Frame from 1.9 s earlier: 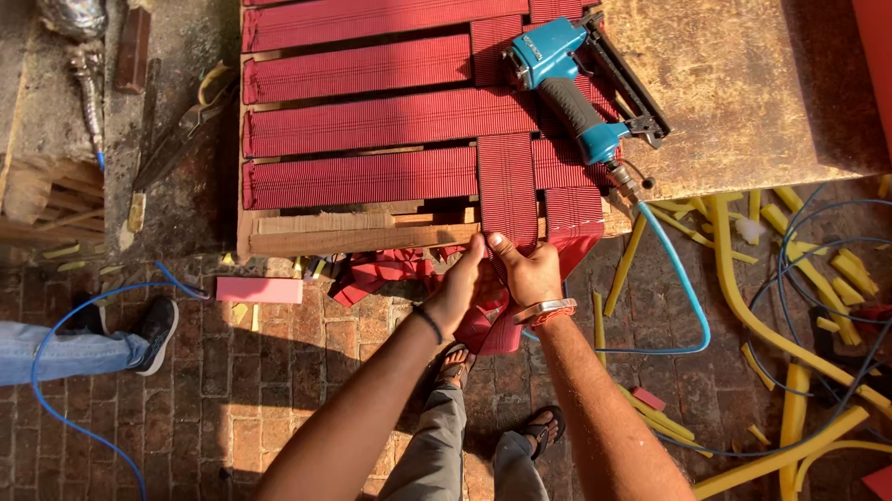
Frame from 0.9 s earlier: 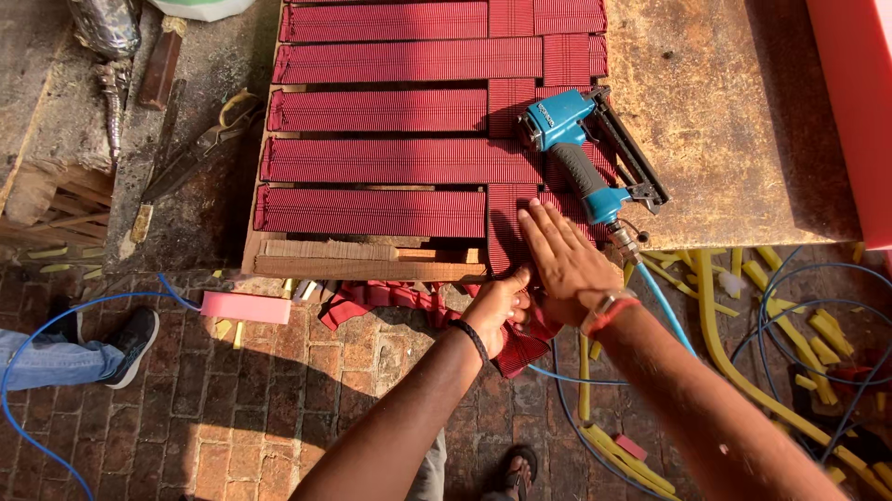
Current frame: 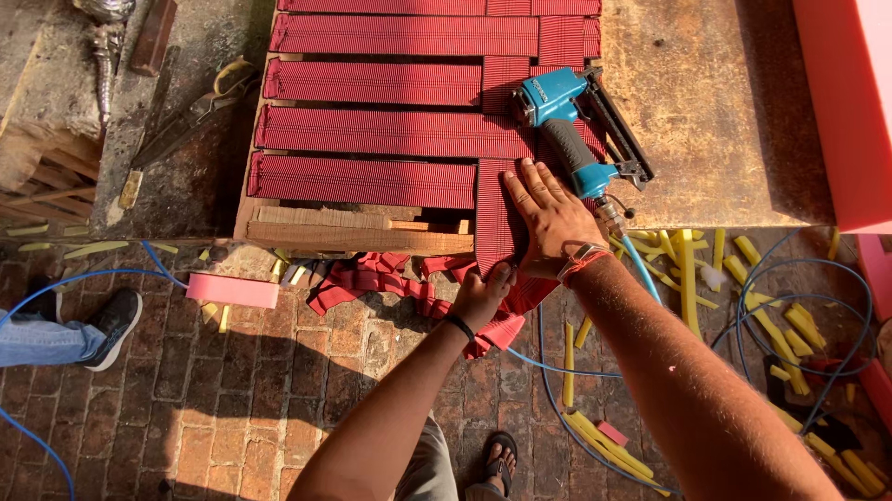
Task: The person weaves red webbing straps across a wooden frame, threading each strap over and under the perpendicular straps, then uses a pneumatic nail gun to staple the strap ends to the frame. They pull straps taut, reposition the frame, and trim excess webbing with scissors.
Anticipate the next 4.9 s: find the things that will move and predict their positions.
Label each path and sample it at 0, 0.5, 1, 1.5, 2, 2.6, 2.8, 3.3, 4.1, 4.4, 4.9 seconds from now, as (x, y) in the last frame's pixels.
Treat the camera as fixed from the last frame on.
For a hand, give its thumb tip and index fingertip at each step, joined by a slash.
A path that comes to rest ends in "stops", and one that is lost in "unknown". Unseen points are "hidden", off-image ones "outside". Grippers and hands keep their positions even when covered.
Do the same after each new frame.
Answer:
blue pneumatic staple gun: (576, 131) (576, 131) (576, 131) (577, 121) (580, 301) (542, 297) (532, 300) (628, 323) (552, 47) (530, 49) (525, 28)
red webbing cross strap: (498, 223) (503, 227) (505, 230) (503, 220) (511, 219) (518, 215) (522, 214) (517, 221) (504, 201) stops
left hand: (510, 265)/(512, 290) (515, 280)/(513, 291) (522, 292)/(526, 285) (517, 274)/(509, 287) (529, 279)/(522, 290) (527, 282)/(530, 260) (533, 282)/(537, 267) (504, 296)/(491, 290) (567, 177)/(535, 124) (565, 186)/(534, 137) (493, 195)/(479, 144)
right hand: (520, 265)/(507, 170) (530, 269)/(537, 258) (528, 280)/(521, 261) (554, 174)/(598, 109) (567, 328)/(578, 341) (538, 325)/(550, 344) (529, 326)/(541, 343) (608, 345)/(623, 332) (536, 94)/(519, 58) (525, 101)/(498, 64) (517, 72)/(501, 37)

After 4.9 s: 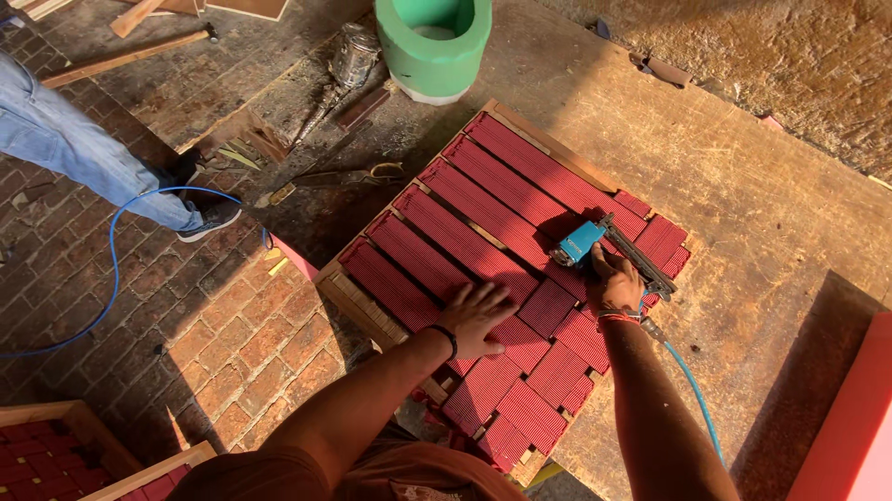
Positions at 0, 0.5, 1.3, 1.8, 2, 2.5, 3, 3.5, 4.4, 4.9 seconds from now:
blue pneumatic staple gun: (608, 257) (623, 279) stops
large brass-handled scissors: (348, 177) (348, 177) (403, 205) (446, 387) (497, 473) outside outside (541, 497) (521, 476) (510, 458)
long red webbing strap: (385, 335) (385, 335) (385, 335) (385, 335) (385, 335) (385, 335) (385, 335) (385, 335) (421, 371) (421, 366)
short red webbing strap: hidden hidden hidden hidden hidden (483, 429) (478, 459) (478, 457) (449, 460) (441, 456)
left hand: (502, 352)/(520, 307) (400, 219)/(401, 199) (390, 212)/(399, 211) (453, 408)/(451, 404) (494, 460)/(502, 457) (488, 455)/(479, 416) (487, 447)/(477, 429) (483, 449)/(473, 414) (456, 427)/(450, 409) (452, 414)/(441, 415)
right hand: (588, 274)/(592, 244) (512, 302)/(536, 281) (475, 320)/(494, 309) (455, 445)/(470, 420) outside outside outside outside outside (532, 498)/outside

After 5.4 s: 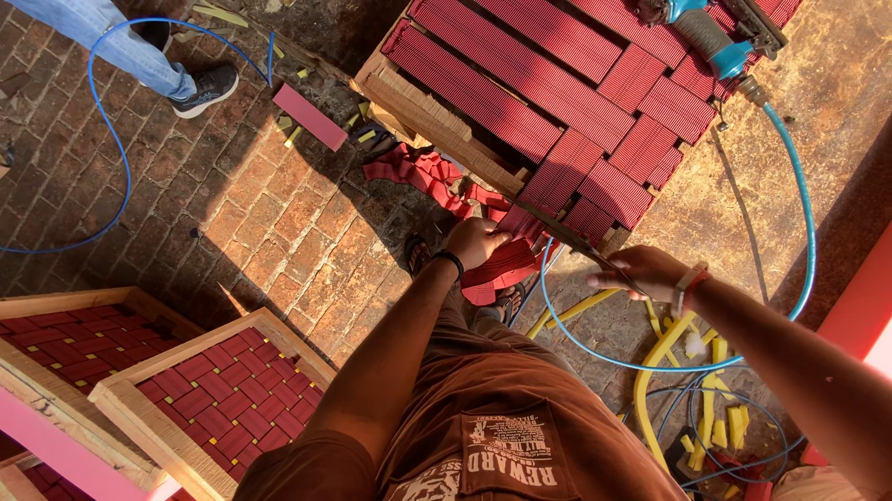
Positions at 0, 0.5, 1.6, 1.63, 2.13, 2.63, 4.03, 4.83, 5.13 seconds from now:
large brass-handled scissors: (578, 245) (576, 199) (648, 134) stops
long red webbing strap: (460, 199) (452, 209) (471, 54) (475, 52) outside outside outside stops
short red webbing strap: (499, 271) (476, 285) (457, 79) (461, 79) (556, 141) (561, 163) (532, 226) (492, 218) (494, 211)
left hand: (509, 235)/(495, 234) (460, 240)/(441, 251) outside/(479, 23) outside/(483, 23) outside outside (504, 145)/(513, 140) (538, 178)/(515, 173) (549, 190)/(529, 189)
right hand: (587, 283)/(605, 288) (579, 246)/(584, 251) (408, 90)/(473, 43) (419, 91)/(475, 51) (540, 149)/(531, 143) (557, 154)/(594, 153) (541, 241)/(554, 217) (489, 225)/(496, 212) (512, 208)/(502, 197)

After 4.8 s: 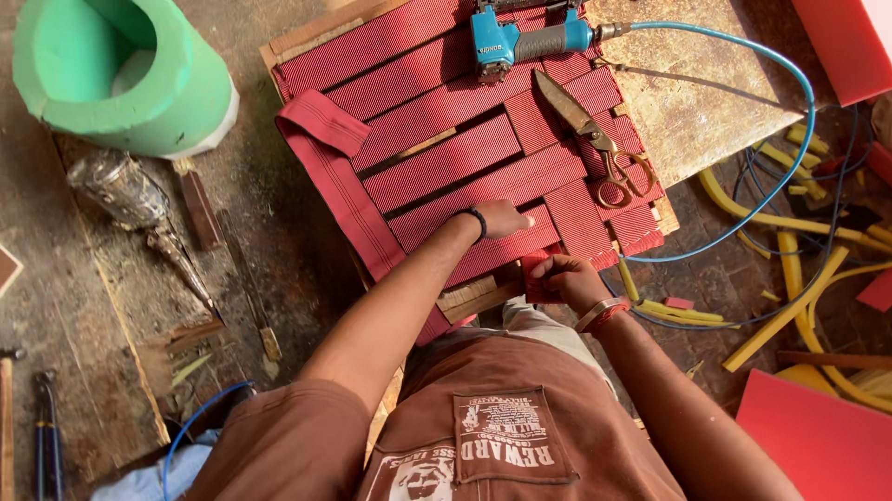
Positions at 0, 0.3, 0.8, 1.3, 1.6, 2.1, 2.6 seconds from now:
short red webbing strap: (541, 276) (547, 279) (543, 273) (500, 156) (492, 189) (512, 212) (514, 210)
left hand: (532, 218)/(509, 229) (549, 216)/(528, 224) (521, 229)/(517, 222) (475, 147)/(470, 133) (462, 140)/(472, 144) (466, 164)/(473, 160) (463, 170)/(465, 170)
right hand: (545, 282)/(538, 269) (554, 262)/(538, 264) (554, 264)/(556, 259) (475, 214)/(489, 157) (472, 216)/(490, 191) (464, 203)/(497, 205) (488, 208)/(496, 197)

